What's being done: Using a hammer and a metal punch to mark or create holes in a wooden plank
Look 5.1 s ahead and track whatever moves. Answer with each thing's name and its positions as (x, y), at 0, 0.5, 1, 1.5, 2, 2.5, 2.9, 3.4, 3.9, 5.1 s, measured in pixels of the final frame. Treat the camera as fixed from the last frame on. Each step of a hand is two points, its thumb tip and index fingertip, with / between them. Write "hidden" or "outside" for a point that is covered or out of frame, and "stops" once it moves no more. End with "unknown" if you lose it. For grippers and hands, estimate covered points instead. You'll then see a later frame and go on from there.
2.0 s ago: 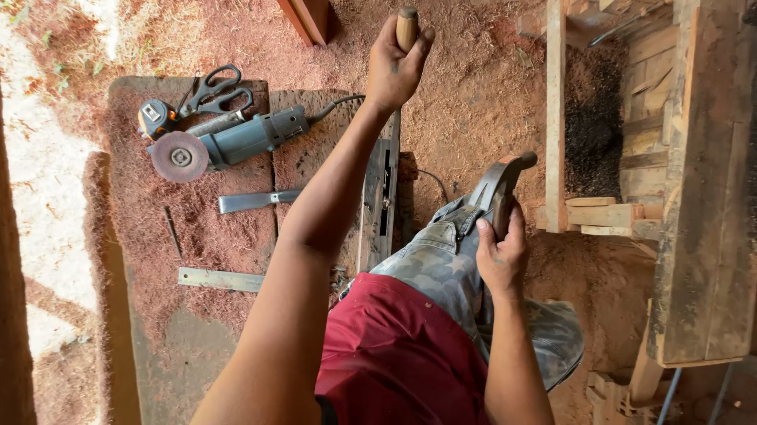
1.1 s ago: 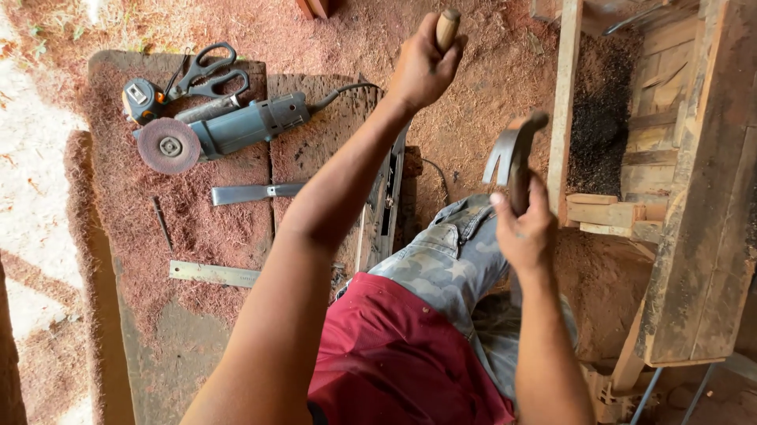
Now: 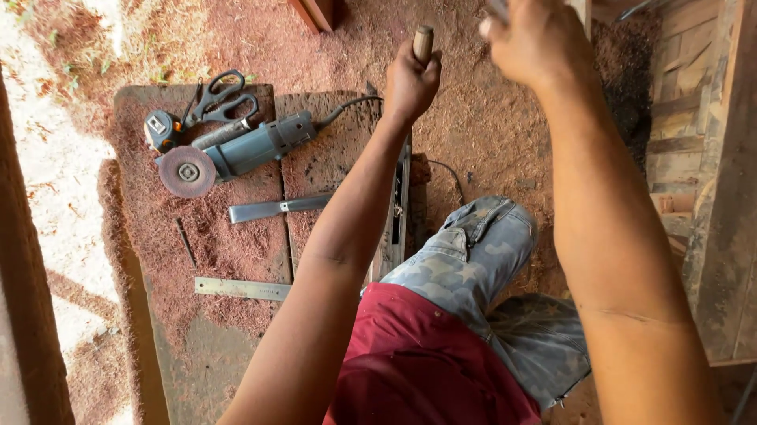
claw hammer: (502, 12) outside (535, 82) (565, 110) (520, 70) (450, 96) (456, 111) (504, 208) (514, 214) (511, 209)
narrow chisel with wooden handle: (420, 61) (419, 66) (421, 193) (419, 82) (418, 92) (413, 106) (415, 129) (397, 131) (384, 212) (370, 244)
left hand: (435, 58)/(428, 52) (434, 62)/(427, 65) (431, 186)/(436, 186) (439, 80)/(428, 60) (435, 94)/(425, 76) (425, 112)/(424, 111) (439, 125)/(425, 129) (400, 126)/(409, 145) (417, 211)/(405, 201) (398, 239)/(391, 241)
right hand: (500, 27)/(506, 10) (493, 24)/outside (526, 103)/(524, 62) outside/(557, 14) (501, 30)/(512, 11) (473, 122)/(445, 72) (468, 130)/(455, 79) (490, 226)/(504, 189) (497, 232)/(525, 201) (495, 231)/(521, 200)

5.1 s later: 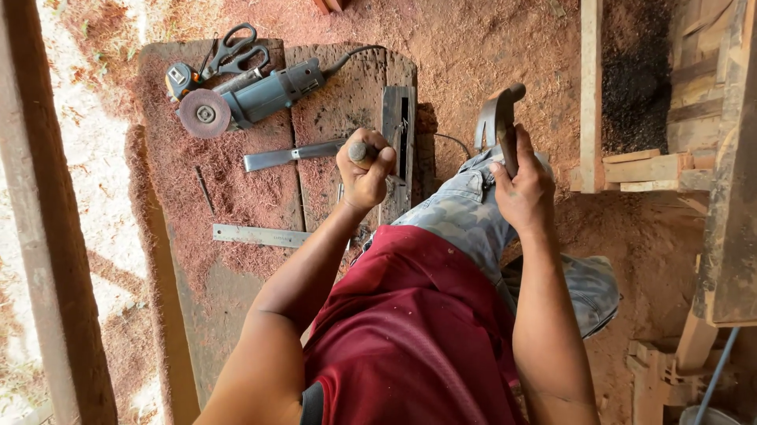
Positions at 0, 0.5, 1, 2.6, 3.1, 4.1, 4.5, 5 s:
claw hammer: (505, 139) (531, 192) (462, 228) (503, 205) (499, 203) (543, 66) outside outside
narrow chisel with wooden handle: (364, 158) (382, 176) hidden (382, 82) (375, 66) (420, 16) (416, 10) (415, 19)
left hand: (390, 150)/(385, 158) (408, 166)/(402, 173) (461, 219)/(449, 195) (416, 49)/(397, 60) (401, 44)/(388, 61) outside/(438, 14) (432, 3)/(430, 2) (428, 21)/(426, 22)
right hand: (491, 165)/(515, 127) (509, 205)/(535, 173) (479, 247)/(481, 215) (489, 221)/(513, 193) (484, 223)/(509, 194) (526, 88)/(546, 28) outside outside

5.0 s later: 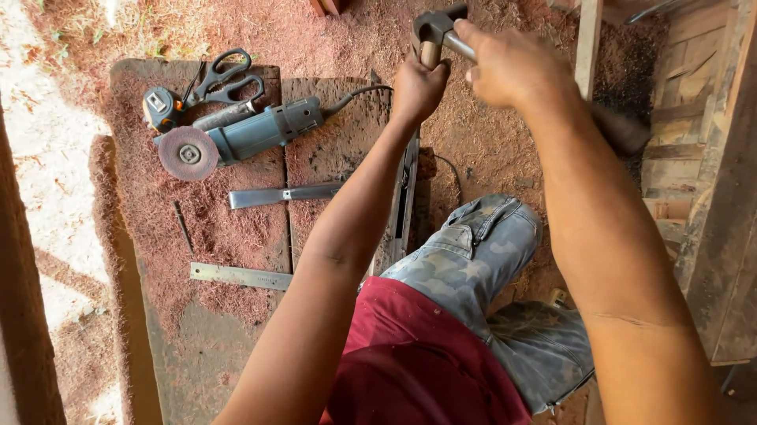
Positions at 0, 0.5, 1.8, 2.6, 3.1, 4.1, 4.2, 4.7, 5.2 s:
claw hammer: (467, 50) (487, 23) (549, 234) (596, 239) (514, 239) (516, 234) stops
narrow chisel with wooden handle: (427, 65) (425, 74) (436, 217) (471, 218) (469, 346) outside stops
wide steel chisel: (285, 195) (285, 195) (285, 195) (285, 195) (285, 195) (285, 195) (285, 195) (285, 187) (304, 158)
left hand: (441, 69)/(438, 69) (446, 76)/(440, 76) (430, 157)/(428, 147) (469, 161)/(449, 162) (454, 294)/(437, 275) (398, 222)/(400, 195) (402, 230)/(406, 204) (301, 194)/(300, 169) (334, 159)/(322, 132)
right hand: (482, 68)/(469, 17) (485, 58)/(485, 22) (528, 233)/(556, 206) (549, 278)/(604, 266) (496, 257)/(522, 227) (498, 253)/(527, 225) (498, 253)/(527, 224) (492, 253)/(522, 226) (491, 253)/(523, 225)

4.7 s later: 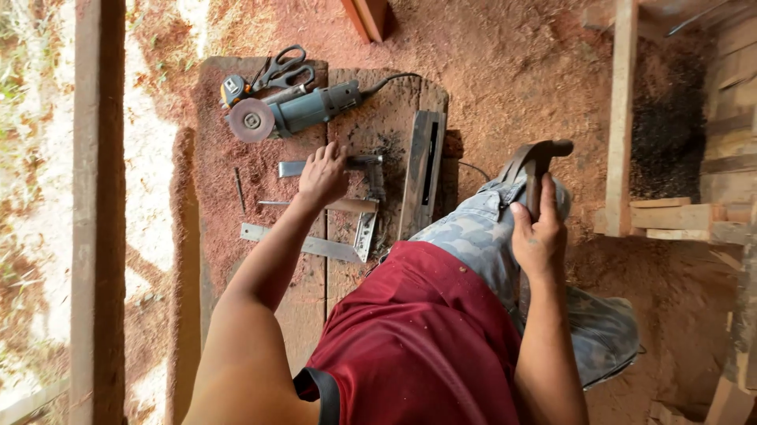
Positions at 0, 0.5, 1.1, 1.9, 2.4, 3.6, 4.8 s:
claw hammer: (533, 183) (534, 182) (533, 184) (535, 181) (533, 182) (529, 126) (536, 171)
wide steel chisel: (331, 164) (346, 96) (468, 113) (472, 104) (474, 119) (456, 117) (478, 91)
left hand: (345, 173)/(346, 150) (370, 102)/(362, 72) (492, 125)/(487, 120) (497, 115)/(478, 110) (494, 131)/(483, 127) (470, 128)/(466, 121) (499, 108)/(486, 107)
right hand: (515, 205)/(545, 175) (515, 205)/(546, 174) (514, 206)/(546, 177) (513, 204)/(546, 175) (512, 206)/(545, 177) (508, 168)/(537, 122) (517, 191)/(548, 161)

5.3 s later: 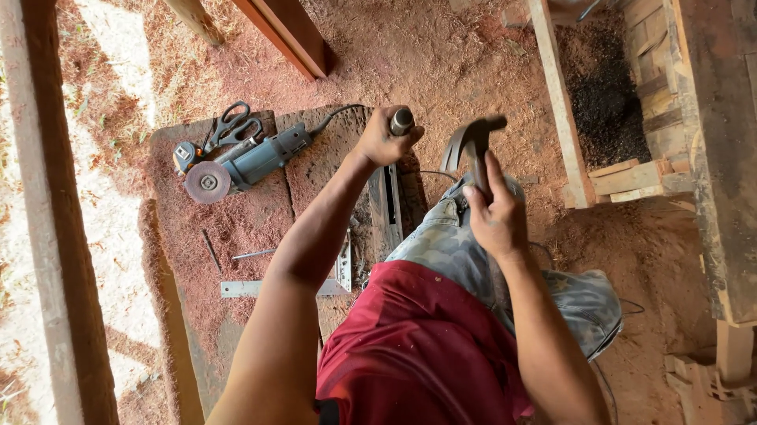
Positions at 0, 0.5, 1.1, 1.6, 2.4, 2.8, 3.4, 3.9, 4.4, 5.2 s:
claw hammer: (477, 159) (427, 127) (457, 115) (534, 60) (452, 130) (505, 117) (493, 112) (454, 124) (481, 143) (499, 107)
wide steel chisel: (400, 124) (391, 128) (393, 139) (393, 144) (393, 155) (400, 138) (402, 146) (396, 151) (391, 158) (315, 90)
left hand: (423, 130)/(410, 132) (411, 142)/(410, 135) (412, 143)/(410, 137) (411, 150)/(397, 149) (415, 176)/(407, 164) (423, 156)/(413, 151) (418, 148)/(409, 147) (412, 160)/(404, 152) (412, 165)/(404, 158) (340, 81)/(324, 70)
right hand: (469, 182)/(484, 147) (430, 167)/(436, 123) (437, 168)/(459, 123) (495, 97)/(510, 48) (459, 140)/(470, 131) (492, 130)/(510, 132) (486, 113)/(495, 113) (459, 121)/(466, 116) (482, 151)/(486, 141) (496, 119)/(505, 110)

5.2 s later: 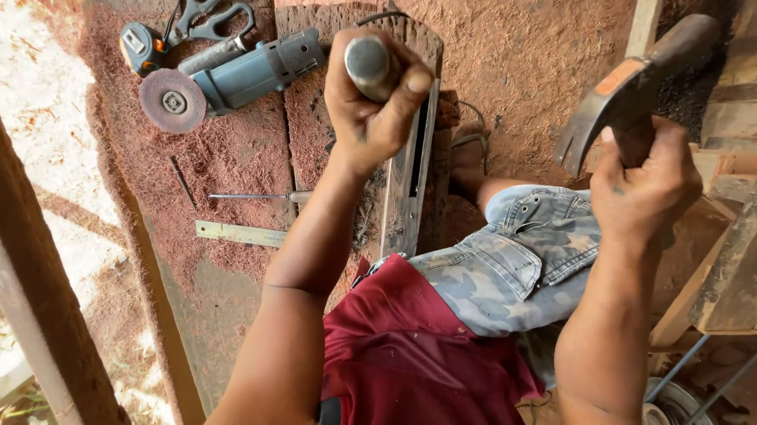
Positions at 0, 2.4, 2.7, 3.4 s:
claw hammer: (630, 118) (600, 113) (604, 114) (602, 134)
narrow chisel with wooden handle: (286, 196) hidden (434, 33) (424, 85)
wide steel chisel: (373, 71) (320, 114) stops
right hand: (616, 132)/(640, 130) (606, 109)/(635, 87) (607, 116)/(629, 88) (598, 130)/(625, 111)

